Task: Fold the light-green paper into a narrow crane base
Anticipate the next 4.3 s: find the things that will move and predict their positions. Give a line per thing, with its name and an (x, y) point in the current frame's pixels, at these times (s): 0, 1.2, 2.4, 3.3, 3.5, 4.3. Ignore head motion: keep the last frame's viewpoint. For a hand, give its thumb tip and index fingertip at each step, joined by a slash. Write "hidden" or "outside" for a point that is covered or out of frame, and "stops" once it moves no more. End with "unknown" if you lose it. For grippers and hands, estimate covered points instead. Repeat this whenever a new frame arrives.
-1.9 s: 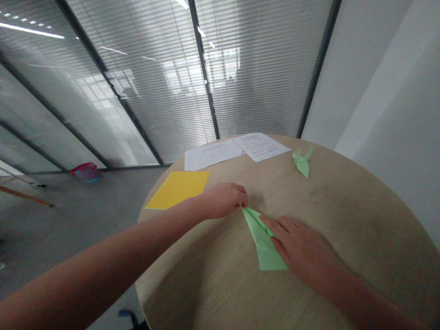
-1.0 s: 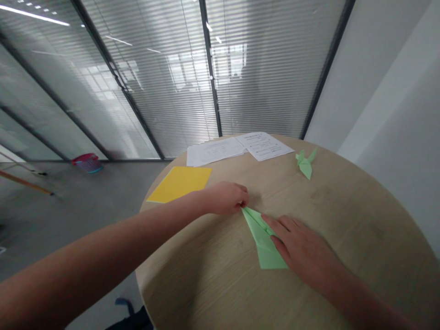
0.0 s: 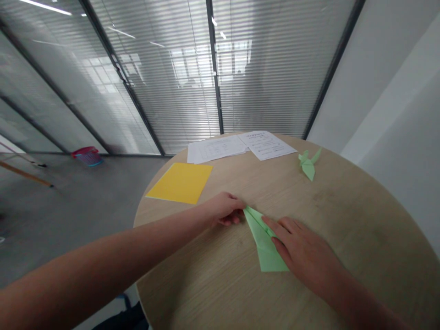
partly folded light-green paper: (268, 237) (267, 247) (262, 248) (264, 250) (265, 252) (265, 248)
left hand: (245, 209)/(243, 213) (262, 250)/(256, 253) (265, 255)/(268, 245) stops
right hand: (276, 237)/(262, 220) (278, 248)/(265, 237) (279, 206)/(279, 201) (277, 208)/(271, 208) (278, 209)/(273, 210) (274, 207)/(269, 199)

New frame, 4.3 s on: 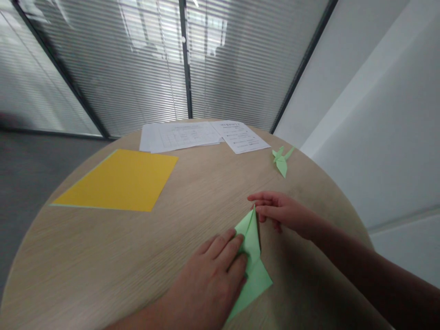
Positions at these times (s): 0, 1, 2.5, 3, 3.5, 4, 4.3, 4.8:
partly folded light-green paper: (244, 264) (244, 265) (243, 261) (241, 262) (241, 258) (230, 252) (223, 265) (236, 284)
left hand: (247, 274)/(248, 262) (244, 275)/(248, 262) (237, 266)/(241, 256) (234, 256)/(237, 226) (234, 248)/(231, 214) (225, 230)/(220, 229) (225, 215)/(226, 224) (227, 210)/(233, 220)
right hand: (253, 211)/(246, 201) (260, 208)/(258, 206) (252, 243)/(242, 236) (251, 244)/(239, 235) (243, 231)/(239, 225) (234, 229)/(237, 230) (224, 241)/(226, 238) (228, 251)/(231, 249)

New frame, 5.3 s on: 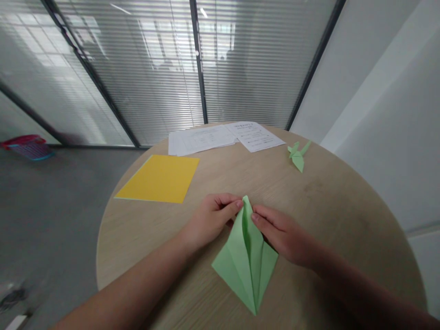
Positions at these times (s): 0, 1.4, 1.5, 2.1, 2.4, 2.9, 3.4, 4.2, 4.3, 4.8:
partly folded light-green paper: (248, 255) (240, 260) (237, 262) (243, 269) (243, 270) (244, 273) (245, 271) (250, 251) stops
left hand: (248, 204)/(249, 213) (243, 208)/(252, 205) (242, 210)/(252, 204) (251, 210)/(245, 222) (250, 211)/(247, 219) (250, 212)/(246, 218) (239, 195)/(239, 207) (240, 242)/(240, 242) (241, 243)/(241, 240) (239, 241)/(245, 229)
right hand: (249, 217)/(252, 230) (249, 218)/(249, 231) (250, 218)/(251, 231) (247, 219)/(251, 237) (248, 221)/(252, 238) (247, 221)/(253, 241) (248, 220)/(259, 237) (251, 212)/(254, 216) (255, 218)/(255, 216) (258, 241)/(247, 235)

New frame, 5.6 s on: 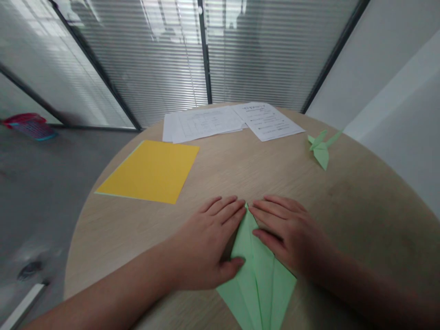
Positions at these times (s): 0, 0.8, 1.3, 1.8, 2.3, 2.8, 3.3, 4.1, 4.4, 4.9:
partly folded light-green paper: (255, 269) (256, 270) (254, 270) (256, 271) (255, 270) (254, 269) (255, 270) (261, 269) (258, 274) (265, 266)
left hand: (238, 262)/(247, 212) (247, 254)/(246, 203) (243, 253)/(246, 217) (244, 254)/(247, 212) (244, 254)/(254, 228) (244, 255)/(252, 229) (243, 254)/(253, 229) (248, 248)/(246, 230) (247, 248)/(251, 220) (248, 246)/(241, 224)
right hand: (260, 226)/(249, 212) (259, 226)/(248, 212) (258, 227)/(248, 209) (258, 226)/(249, 204) (255, 225)/(251, 195) (255, 226)/(246, 211) (254, 226)/(245, 201) (265, 237)/(253, 227) (268, 252)/(257, 239) (287, 266)/(273, 247)

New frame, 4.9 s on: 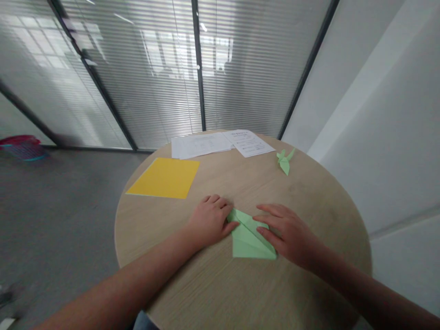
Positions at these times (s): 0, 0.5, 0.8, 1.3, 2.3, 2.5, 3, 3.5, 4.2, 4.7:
partly folded light-green paper: (247, 234) (244, 209) (243, 211) (244, 216) (244, 217) (244, 216) (251, 228) (251, 227) stops
left hand: (237, 224)/(232, 212) (234, 224)/(229, 219) (235, 224)/(244, 219) (236, 227)/(240, 222) (236, 229)/(237, 222) (236, 227)/(236, 223) (240, 225)/(240, 213) stops
right hand: (260, 228)/(252, 220) (252, 215)/(244, 217) (253, 213)/(246, 215) (248, 214)/(235, 212) (252, 204)/(248, 193) (252, 204)/(249, 187) (248, 212)/(245, 209) (250, 214)/(244, 208) (249, 212)/(236, 200) (251, 213)/(246, 204)

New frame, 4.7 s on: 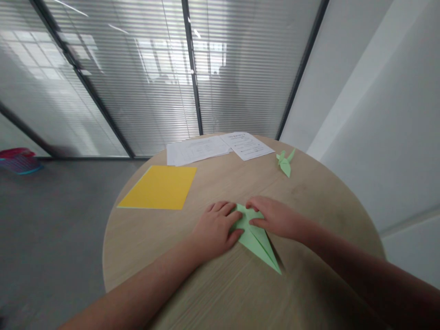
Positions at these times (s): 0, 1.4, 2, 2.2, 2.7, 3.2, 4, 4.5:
partly folded light-green paper: (254, 234) (248, 242) (253, 241) (252, 240) (246, 244) (245, 245) (247, 241) (251, 244)
left hand: (241, 231)/(242, 219) (243, 239)/(252, 227) (243, 238)/(252, 227) (242, 237)/(251, 227) (238, 238)/(229, 239) (245, 245)/(251, 239) (242, 242)/(250, 238) (245, 245)/(248, 234)
right hand: (253, 221)/(248, 212) (260, 229)/(255, 229) (277, 238)/(278, 247) (290, 245)/(294, 258) (274, 244)/(265, 238) (255, 235)/(250, 228) (249, 215)/(243, 203) (259, 231)/(249, 223)

